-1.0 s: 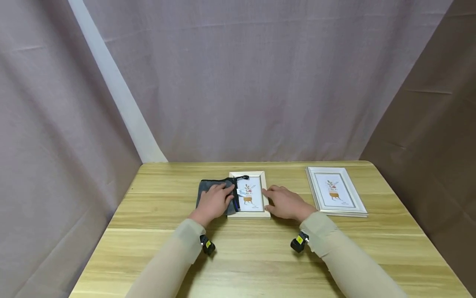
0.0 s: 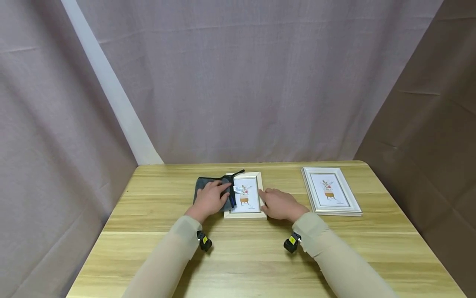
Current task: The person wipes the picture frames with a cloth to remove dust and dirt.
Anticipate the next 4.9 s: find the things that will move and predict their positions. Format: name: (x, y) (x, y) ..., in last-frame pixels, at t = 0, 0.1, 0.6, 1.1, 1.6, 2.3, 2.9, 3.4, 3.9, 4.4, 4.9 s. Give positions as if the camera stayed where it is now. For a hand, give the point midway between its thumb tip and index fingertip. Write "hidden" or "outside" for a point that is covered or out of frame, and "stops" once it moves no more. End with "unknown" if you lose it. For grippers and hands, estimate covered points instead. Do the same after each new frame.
dark gray cleaning cloth: (214, 193) (214, 194) (214, 206) (213, 221) (211, 229) (214, 221) (215, 210) (215, 203) (215, 204) (214, 216) (210, 229)
left hand: (238, 188) (239, 189) (239, 201) (238, 215) (238, 223) (240, 213) (240, 203) (240, 195) (240, 200) (240, 209) (238, 222)

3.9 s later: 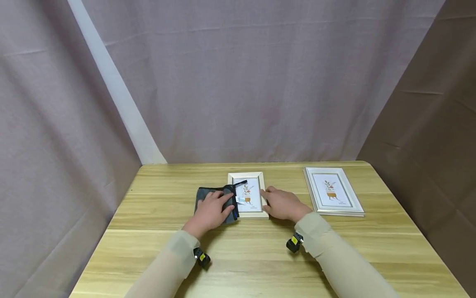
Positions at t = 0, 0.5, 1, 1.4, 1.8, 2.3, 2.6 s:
dark gray cleaning cloth: (216, 204) (215, 215) (212, 227) (212, 226) (215, 226) (222, 226) (230, 226)
left hand: (241, 199) (242, 209) (240, 221) (239, 219) (241, 216) (249, 216) (257, 217)

